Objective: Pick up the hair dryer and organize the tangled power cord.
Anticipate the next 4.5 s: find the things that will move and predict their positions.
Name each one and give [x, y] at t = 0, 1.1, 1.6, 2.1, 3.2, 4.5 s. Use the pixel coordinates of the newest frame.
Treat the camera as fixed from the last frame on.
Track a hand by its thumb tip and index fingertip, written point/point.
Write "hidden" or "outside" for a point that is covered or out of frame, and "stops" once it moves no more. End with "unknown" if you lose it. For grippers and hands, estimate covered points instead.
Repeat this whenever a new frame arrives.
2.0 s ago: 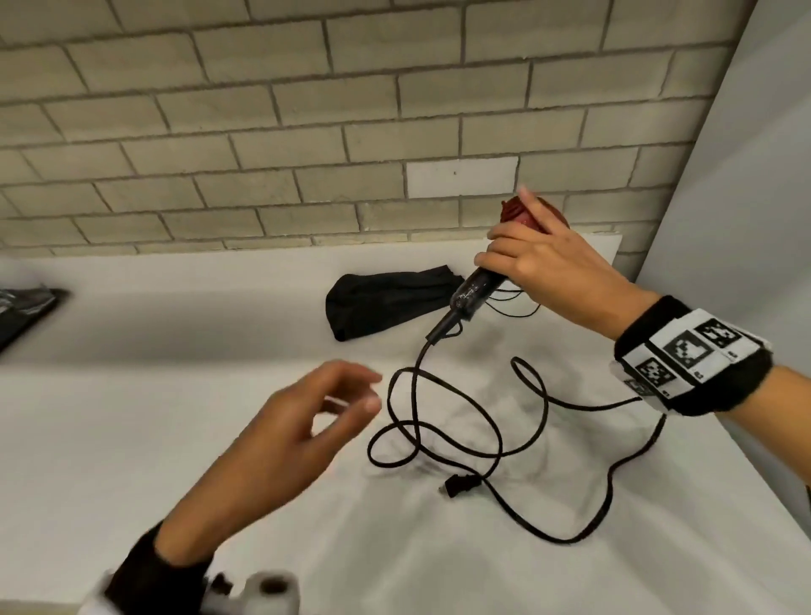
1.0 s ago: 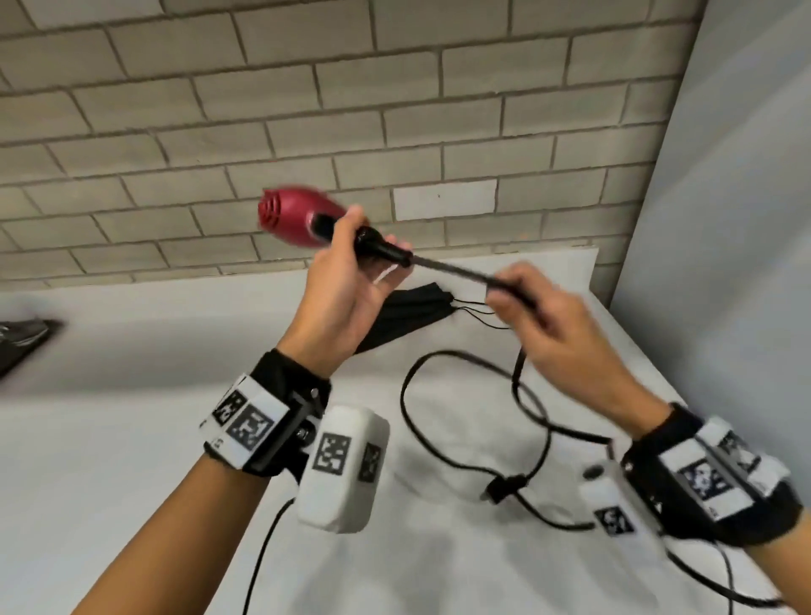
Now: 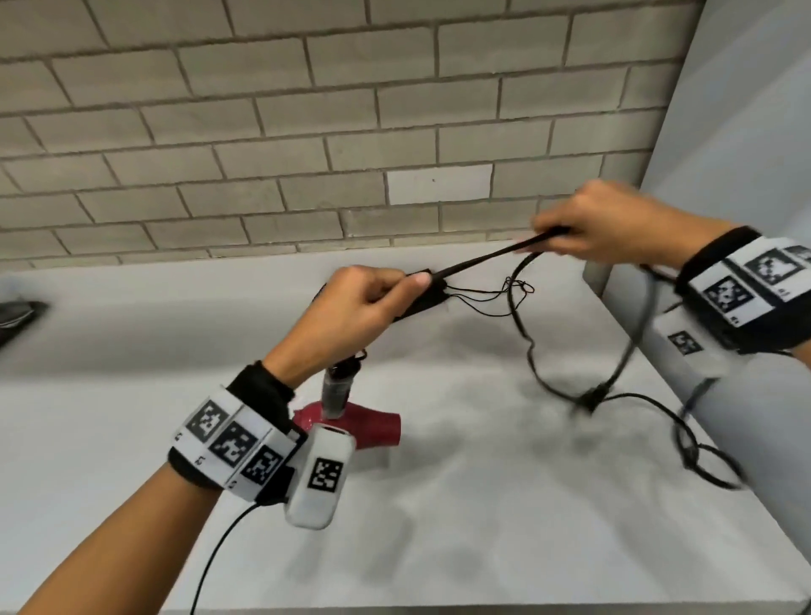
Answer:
red hair dryer with black cord: [345, 416] [402, 420] [290, 430] [363, 452] [480, 492] [391, 458]
left hand: [426, 274]/[384, 316] [421, 258]/[406, 307] [338, 303]/[303, 340] [384, 290]/[361, 332] [488, 323]/[502, 357] [414, 290]/[400, 328]
right hand: [526, 245]/[557, 244] [419, 263]/[436, 302] unknown

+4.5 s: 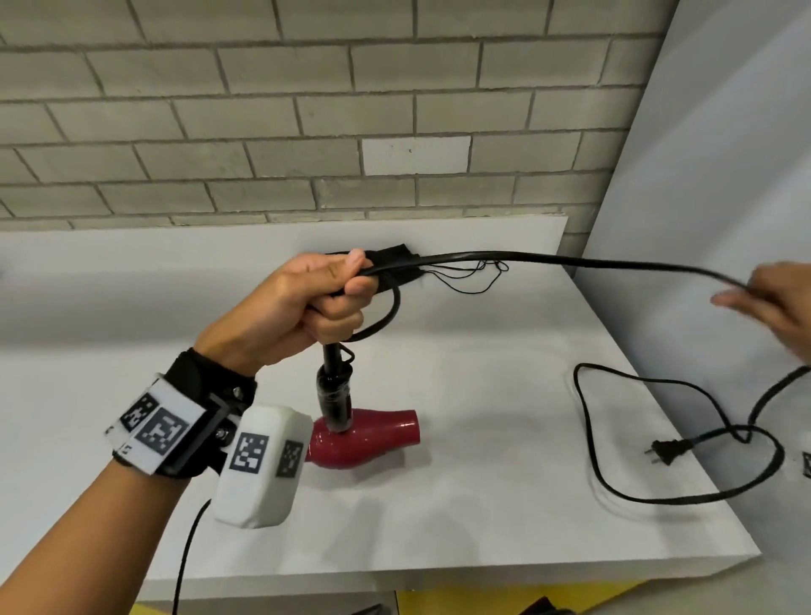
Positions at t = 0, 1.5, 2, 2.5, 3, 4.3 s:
red hair dryer with black cord: [351, 427] [416, 459] [408, 445] [400, 456] [375, 470] [442, 463]
left hand: [373, 254]/[358, 294] [443, 292]/[451, 330] [469, 305]/[456, 365] [481, 349]/[457, 372] [432, 343]/[412, 373] [461, 329]/[492, 339]
right hand: [720, 312]/[766, 328] [464, 373]/[432, 386] [457, 337]/[507, 337] [514, 337]/[546, 335] [666, 321]/[681, 322] [504, 402]/[458, 403]

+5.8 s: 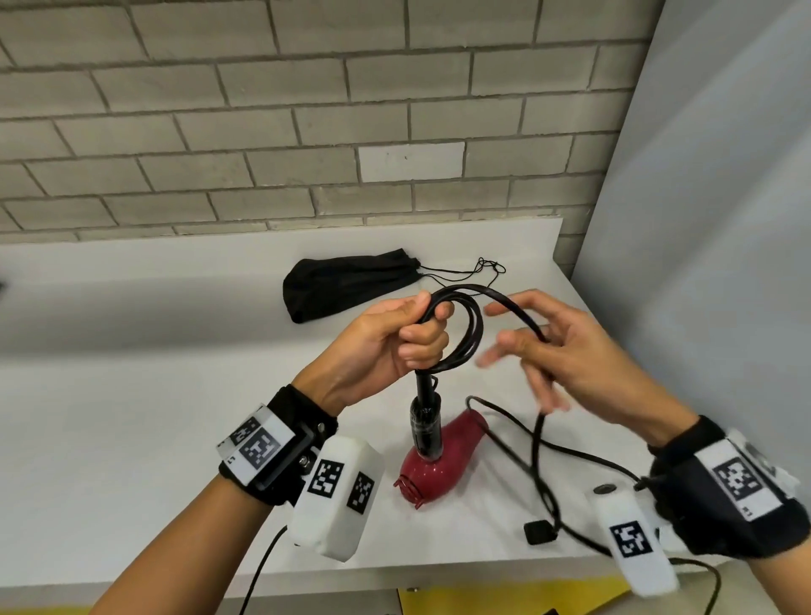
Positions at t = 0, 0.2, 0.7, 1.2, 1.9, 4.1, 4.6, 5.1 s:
red hair dryer with black cord: [435, 453] [413, 452] [394, 448] [427, 459] [430, 464] [375, 452] [406, 451] [413, 455]
left hand: [432, 293]/[446, 317] [442, 304]/[450, 333] [403, 281]/[412, 309] [439, 295]/[453, 324] [470, 289]/[474, 364] [401, 285]/[359, 314] [437, 292]/[433, 334] [423, 283]/[444, 329]
right hand: [502, 333]/[485, 314] [560, 324]/[541, 326] [584, 387]/[570, 382] [477, 481]/[464, 462] [449, 338]/[491, 318] [652, 382]/[643, 382] [520, 312]/[475, 293] [461, 333]/[447, 338]

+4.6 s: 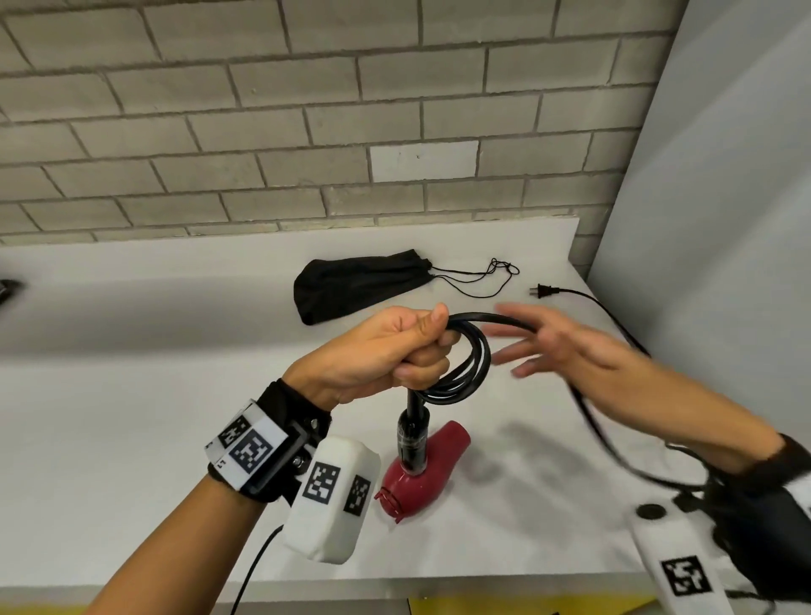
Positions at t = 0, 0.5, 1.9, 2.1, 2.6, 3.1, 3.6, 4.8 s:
left hand: [451, 302]/[447, 344] [436, 291]/[458, 338] [415, 299]/[450, 313] [408, 267]/[476, 323] [435, 291]/[483, 365] [438, 314]/[459, 353] [434, 310]/[464, 347] [403, 290]/[430, 321]
right hand: [540, 325]/[491, 301] [475, 342]/[461, 347] [489, 482]/[461, 472] [449, 442]/[429, 447] [446, 317]/[449, 320] [494, 385]/[452, 355] [473, 390]/[450, 344] [538, 503]/[504, 473]

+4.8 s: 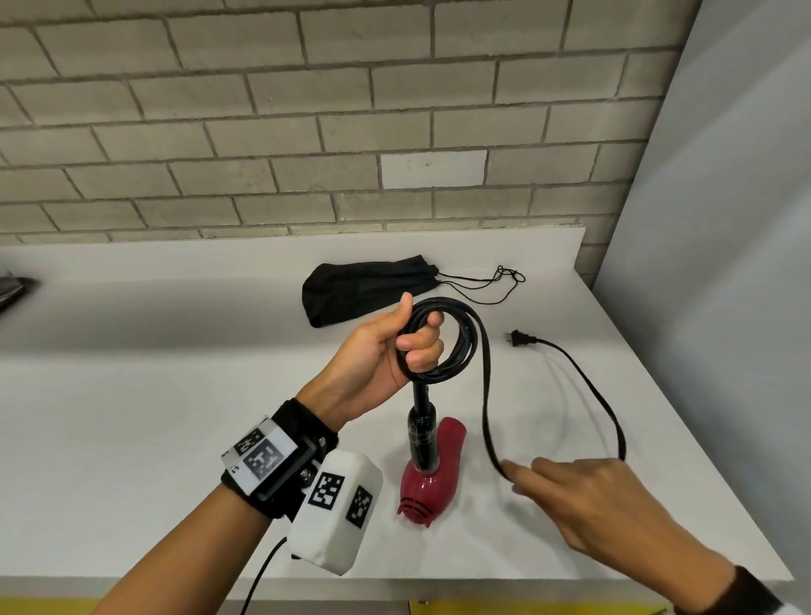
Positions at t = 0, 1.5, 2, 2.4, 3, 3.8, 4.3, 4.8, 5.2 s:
red hair dryer with black cord: [428, 468] [430, 472] [432, 473] [431, 469] [434, 471] [438, 481] [433, 475] stops
left hand: [413, 293]/[439, 324] [434, 313]/[448, 358] [443, 318]/[455, 363] [419, 304]/[435, 345] [416, 287]/[471, 333] [465, 331]/[497, 386] [453, 335]/[460, 371] [454, 336]/[463, 370] [468, 353]/[459, 381]
right hand: [542, 507]/[509, 476] [590, 343]/[606, 350] [657, 423]/[679, 406] [551, 401]/[543, 396] [481, 502]/[454, 440] [450, 352]/[472, 319] [547, 347]/[556, 347] [498, 340]/[485, 341] [499, 331]/[490, 336]

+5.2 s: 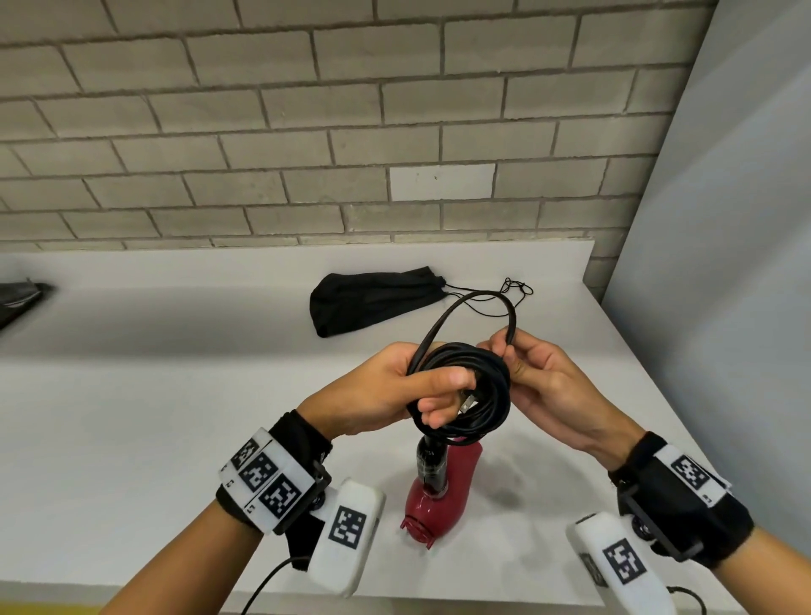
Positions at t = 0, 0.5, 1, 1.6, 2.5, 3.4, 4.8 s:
red hair dryer with black cord: [437, 489] [441, 483] [437, 479] [437, 492] [442, 484] [433, 477] [460, 454]
left hand: [474, 370]/[464, 398] [470, 349]/[464, 365] [452, 338]/[441, 354] [465, 329]/[456, 345] [477, 350]/[482, 357] [448, 331]/[455, 330] [462, 388]/[446, 340]
right hand: [504, 348]/[496, 352] [489, 340]/[496, 343] [514, 374]/[478, 322] [452, 429]/[420, 446] [481, 349]/[470, 359] [513, 329]/[485, 350] [479, 402]/[458, 366]

